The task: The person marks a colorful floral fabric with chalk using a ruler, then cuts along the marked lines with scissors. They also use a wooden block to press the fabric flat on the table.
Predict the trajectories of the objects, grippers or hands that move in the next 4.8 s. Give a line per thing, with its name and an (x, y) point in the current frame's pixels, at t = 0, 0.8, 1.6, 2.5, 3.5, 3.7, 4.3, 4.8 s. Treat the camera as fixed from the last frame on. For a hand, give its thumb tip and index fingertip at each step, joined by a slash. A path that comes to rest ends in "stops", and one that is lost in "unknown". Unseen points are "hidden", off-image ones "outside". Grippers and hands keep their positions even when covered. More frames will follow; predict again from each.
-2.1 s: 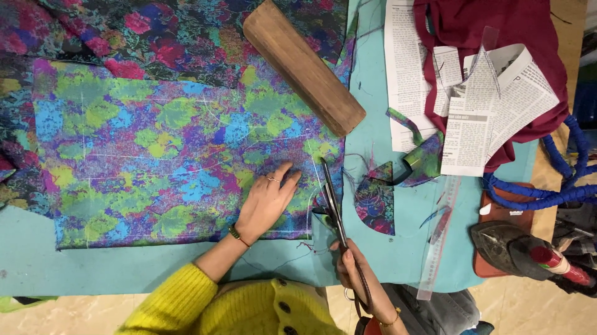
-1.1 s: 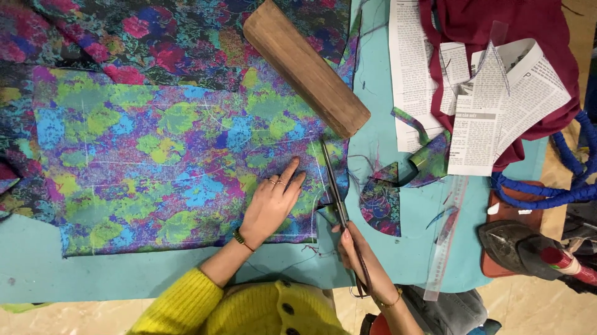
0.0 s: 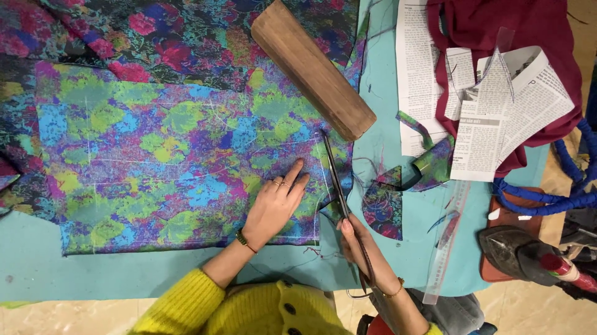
large tailor's scissors: (343, 210) (344, 210) (378, 285) (380, 251) (361, 245) (359, 244) (341, 241) (329, 240)
left hand: (302, 192)/(306, 176) (302, 193)/(306, 178) (307, 216)/(311, 187) (305, 228)/(313, 195) (305, 230)/(317, 194) stops
right hand: (341, 222)/(336, 235) (343, 223)/(338, 240) (374, 315)/(392, 277) (383, 275)/(387, 239) (369, 270)/(363, 233) (370, 265)/(364, 234) (348, 265)/(346, 231) (336, 265)/(338, 229)

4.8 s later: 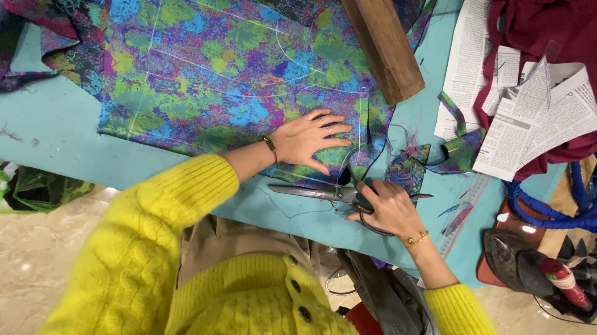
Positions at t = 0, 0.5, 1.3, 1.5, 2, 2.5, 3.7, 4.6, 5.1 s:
large tailor's scissors: (347, 195) (343, 194) (332, 192) (332, 192) (317, 186) (304, 183) (286, 183) (291, 182) (279, 179)
left hand: (328, 178)/(353, 143) (327, 177)/(349, 143) (277, 161)/(305, 138) (277, 161)/(306, 137) (277, 161)/(305, 137) (278, 161)/(306, 137) (277, 161)/(306, 137) (215, 149)/(243, 131) (216, 149)/(244, 132)
right hand: (348, 221)/(358, 187) (344, 216)/(355, 186) (332, 214)/(353, 183) (333, 211)/(351, 187) (315, 205)/(336, 181) (303, 204)/(325, 179) (282, 206)/(308, 175) (288, 203)/(308, 174) (278, 198)/(299, 173)

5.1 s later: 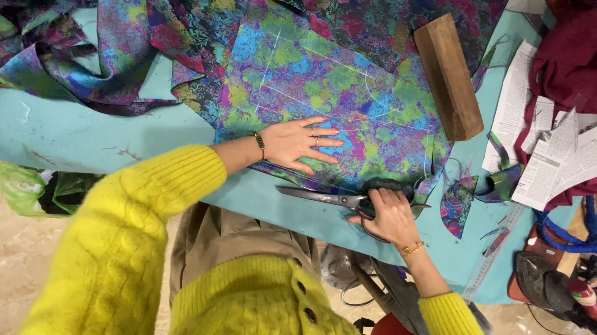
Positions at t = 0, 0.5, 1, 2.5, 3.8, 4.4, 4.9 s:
large tailor's scissors: (353, 202) (336, 196) (319, 190) (281, 185) (411, 266) (448, 258) (461, 225)
left hand: (313, 176)/(337, 162) (313, 175)/(338, 161) (313, 174)/(337, 161) (315, 172)/(337, 162) (366, 222)/(394, 206) (367, 223)/(378, 200) (365, 225)/(378, 200)
right hand: (351, 219)/(372, 197) (333, 217)/(355, 195) (317, 212)/(340, 191) (275, 207)/(300, 185) (426, 278)/(391, 276) (441, 264)/(433, 269) (446, 230)/(467, 233)

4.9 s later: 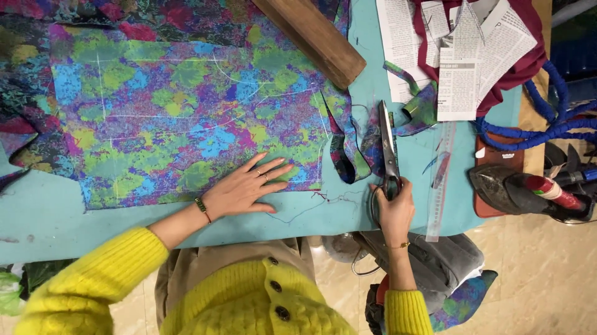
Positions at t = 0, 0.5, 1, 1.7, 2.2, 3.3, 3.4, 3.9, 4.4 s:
wooden block: (309, 33) (309, 33) (309, 33) (309, 33) (309, 33) (253, 132) (250, 142) (240, 150) (240, 153)
left hand: (277, 216)/(286, 185) (275, 218)/(281, 187) (259, 221)/(254, 189) (222, 183)/(208, 157) (199, 191)/(174, 165) (180, 193)/(150, 169) (172, 194)/(140, 171) (168, 193)/(135, 171) (166, 198)/(134, 177)
right hand: (374, 184)/(399, 179) (374, 185)/(395, 172) (299, 184)/(301, 167) (229, 164)/(229, 137) (229, 161)/(232, 132) (253, 159)/(245, 111) (253, 170)/(240, 126) (239, 173)/(224, 137) (279, 140)/(288, 111)

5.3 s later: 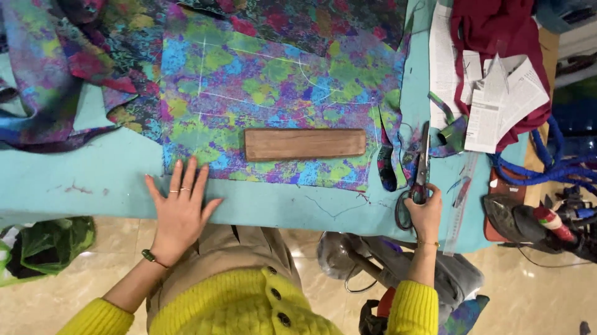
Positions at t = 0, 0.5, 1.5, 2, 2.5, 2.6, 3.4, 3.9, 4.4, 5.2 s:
wooden block: (304, 144) (304, 144) (307, 142) (318, 141) (318, 145) stops
left hand: (224, 200)/(209, 169) (324, 207)/(339, 185) (307, 209)/(310, 183) (306, 209)/(309, 184) (307, 208)/(309, 182) (308, 207)/(309, 181) (288, 203)/(286, 175) (290, 204)/(285, 179) (292, 203)/(283, 175) (252, 186)/(225, 158)
right hand: (408, 202)/(429, 186) (411, 201)/(431, 186) (301, 164)/(300, 122) (307, 163)/(315, 125) (306, 163)/(317, 129) (306, 163)/(317, 129) (292, 162)/(316, 125) (293, 162)/(315, 127) (294, 161)/(315, 127) (290, 158)/(311, 128)

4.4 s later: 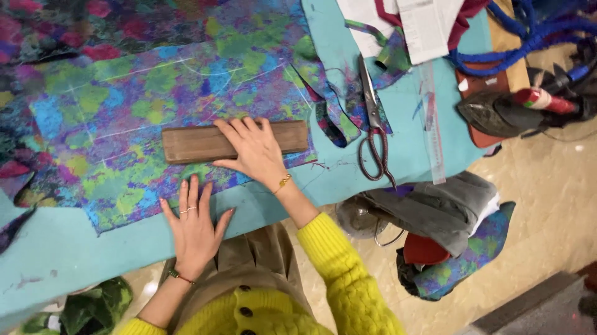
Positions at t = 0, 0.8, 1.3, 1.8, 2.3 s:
left hand: (233, 208)/(209, 184) (183, 209)/(141, 195) (145, 183)/(114, 163) (96, 208)/(59, 194) (104, 212)/(101, 200)
right hand: (216, 166)/(216, 122) (210, 165)/(211, 125) (243, 150)/(247, 118) (379, 150)/(389, 136) (375, 163)/(389, 146)

